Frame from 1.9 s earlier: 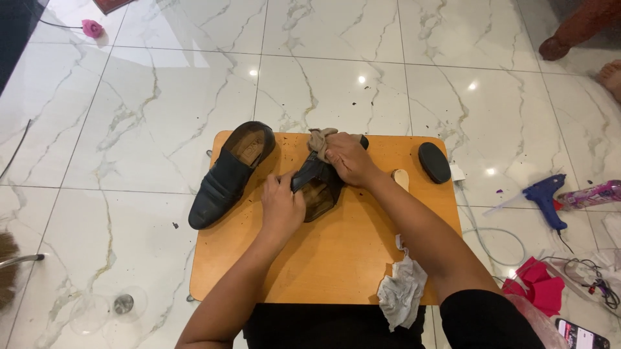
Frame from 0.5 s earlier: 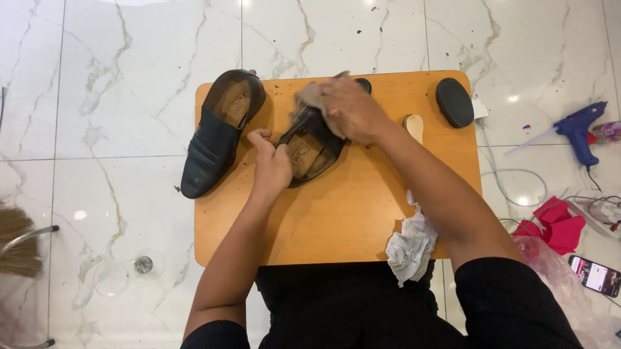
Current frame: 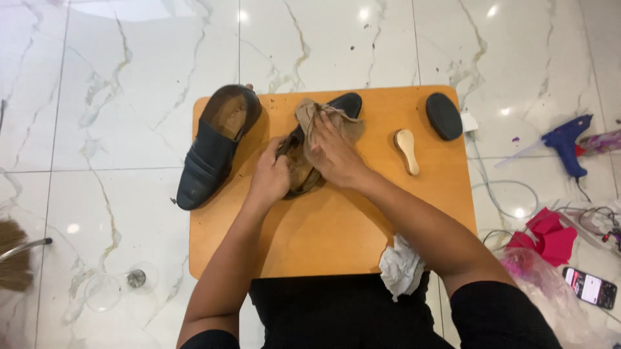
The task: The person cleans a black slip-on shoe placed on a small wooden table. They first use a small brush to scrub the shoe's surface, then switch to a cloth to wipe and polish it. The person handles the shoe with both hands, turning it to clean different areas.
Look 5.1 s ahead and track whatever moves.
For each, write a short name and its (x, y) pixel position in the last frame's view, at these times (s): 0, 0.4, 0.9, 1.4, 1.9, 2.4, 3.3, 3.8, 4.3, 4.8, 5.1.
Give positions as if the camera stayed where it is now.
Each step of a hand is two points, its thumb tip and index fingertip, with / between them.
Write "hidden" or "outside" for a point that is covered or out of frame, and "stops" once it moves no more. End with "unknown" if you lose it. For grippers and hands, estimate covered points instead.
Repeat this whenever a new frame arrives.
black leather slip-on shoe: (312, 147) (320, 142) (302, 136) (291, 123) (287, 118) (319, 153) (314, 156) (307, 162) (298, 164) (301, 154) (299, 153)
tan polishing cloth: (320, 120) (305, 139) (312, 109) (292, 117) (317, 151) (367, 128) (420, 60) (342, 103) (318, 116) (332, 108) (325, 113)
left hand: (281, 157)/(292, 138) (278, 152)/(285, 128) (282, 157)/(281, 126) (285, 157)/(267, 132) (303, 147)/(279, 141) (330, 177)/(307, 142) (327, 174)/(299, 129) (304, 149)/(295, 154) (294, 141)/(293, 154) (294, 139)/(295, 149) (291, 139)/(293, 144)
right hand: (318, 139)/(313, 117) (310, 154)/(295, 127) (330, 106)/(327, 90) (312, 136)/(314, 107) (300, 178)/(321, 146) (371, 137)/(355, 134) (463, 31)/(428, 43) (333, 123)/(329, 98) (328, 153)/(310, 140) (342, 125)/(328, 119) (351, 125)/(335, 127)

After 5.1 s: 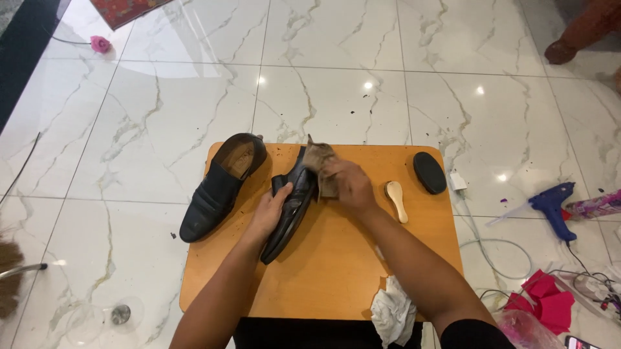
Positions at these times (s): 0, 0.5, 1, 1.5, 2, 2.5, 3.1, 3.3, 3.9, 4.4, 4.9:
black leather slip-on shoe: (295, 199) (299, 200) (295, 204) (291, 211) (293, 207) (292, 206) (287, 215) (295, 202) (296, 204) (300, 207) (300, 198)
tan polishing cloth: (320, 165) (386, 151) (320, 165) (316, 169) (320, 164) (312, 164) (315, 172) (325, 161) (319, 168) (330, 178) (335, 178)
right hand: (342, 176)/(329, 177) (401, 143)/(375, 159) (325, 183)/(317, 177) (319, 197)/(312, 189) (316, 195)/(315, 194) (314, 202)/(306, 182) (309, 225)/(296, 205) (324, 188)/(313, 173) (327, 187)/(322, 178) (323, 196)/(324, 193) (356, 157)/(349, 172)

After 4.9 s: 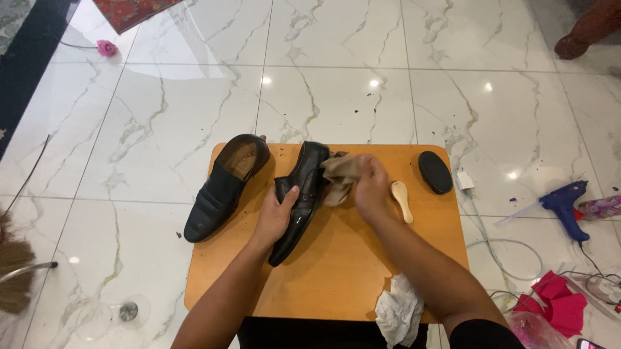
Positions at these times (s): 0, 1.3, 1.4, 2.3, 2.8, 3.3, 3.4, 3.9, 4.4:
black leather slip-on shoe: (304, 197) (295, 180) (295, 190) (297, 198) (325, 231) (299, 194) (301, 198) (295, 201) (295, 201)
tan polishing cloth: (339, 176) (307, 195) (325, 166) (314, 182) (397, 183) (382, 143) (351, 176) (352, 212) (350, 219)
left hand: (296, 186)/(293, 194) (288, 180)/(283, 181) (286, 180)/(283, 183) (295, 181)/(280, 178) (310, 249)/(307, 204) (317, 236)/(308, 225) (308, 225)/(305, 215) (324, 228)/(326, 200) (321, 212)/(331, 223)
right hand: (360, 155)/(352, 171) (304, 214)/(312, 217) (315, 193)/(318, 190) (319, 204)/(327, 207) (432, 147)/(415, 157) (382, 178)/(368, 155) (359, 197)/(342, 182) (355, 191)/(357, 189) (372, 193)/(371, 222)

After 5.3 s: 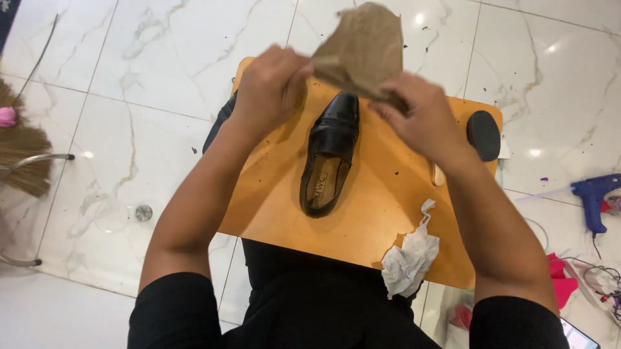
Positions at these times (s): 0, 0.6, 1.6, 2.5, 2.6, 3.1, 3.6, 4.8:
black leather slip-on shoe: (331, 150) (323, 151) (339, 139) (343, 132) (340, 137) (343, 136) (335, 137) (335, 132)
tan polishing cloth: (361, 52) (331, 114) (343, 114) (354, 104) (350, 111) (345, 108) (340, 104) (360, 97)
left hand: (310, 69)/(307, 71) (312, 167)/(295, 155) (322, 127)/(322, 118) (320, 118)/(314, 106) (320, 119)/(313, 104) (317, 122)/(311, 101) (310, 121)/(301, 100) (307, 125)/(307, 119)
right hand: (374, 106)/(377, 97) (334, 130)/(321, 130) (351, 151)/(356, 102) (330, 163)/(343, 109) (334, 168)/(344, 114) (332, 166)/(333, 118) (343, 152)/(349, 105) (361, 126)/(373, 99)

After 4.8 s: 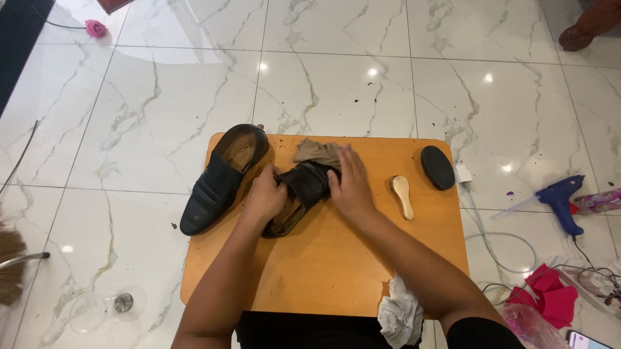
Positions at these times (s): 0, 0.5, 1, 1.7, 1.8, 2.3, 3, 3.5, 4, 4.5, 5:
black leather slip-on shoe: (305, 186) (299, 174) (305, 180) (306, 191) (306, 191) (308, 191) (291, 206) (291, 206) (291, 206) (291, 206) (301, 199)
tan polishing cloth: (320, 153) (335, 159) (343, 148) (338, 171) (337, 171) (341, 174) (360, 192) (369, 185) (361, 161) (318, 179) (304, 192)
left hand: (278, 184)/(278, 179) (272, 176)/(272, 169) (279, 183)/(276, 175) (285, 187)/(283, 181) (285, 188)/(283, 181) (294, 179)/(298, 162) (351, 180)/(341, 179) (353, 191)/(327, 181) (330, 143)/(326, 136) (293, 196)/(288, 188) (280, 198)/(271, 202)
right hand: (325, 177)/(332, 153) (310, 200)/(326, 163) (339, 174)/(342, 144) (361, 164)/(355, 152) (354, 166)/(355, 148) (363, 163)/(365, 152) (372, 168)/(375, 162) (387, 157)/(389, 153) (370, 124)/(370, 120) (329, 206)/(328, 202) (297, 199)/(284, 180)

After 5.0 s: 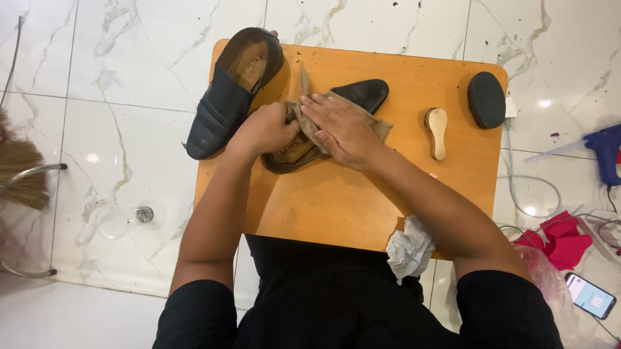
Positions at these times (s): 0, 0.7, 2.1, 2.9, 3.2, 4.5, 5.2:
black leather slip-on shoe: (322, 128) (343, 110) (337, 125) (312, 125) (318, 120) (329, 106) (327, 89)
tan polishing cloth: (325, 118) (326, 104) (348, 80) (362, 83) (348, 84) (346, 96) (344, 95)
left hand: (296, 124)/(285, 129) (309, 122)/(305, 89) (310, 113)/(300, 65) (300, 116)/(287, 62) (302, 110)/(284, 67) (319, 108)/(326, 107) (322, 107)/(324, 102)
right hand: (317, 128)/(302, 103) (338, 113)/(328, 83) (354, 85)/(349, 73) (339, 99)/(335, 72) (354, 98)/(349, 71) (334, 132)/(345, 86) (316, 156)/(337, 101)

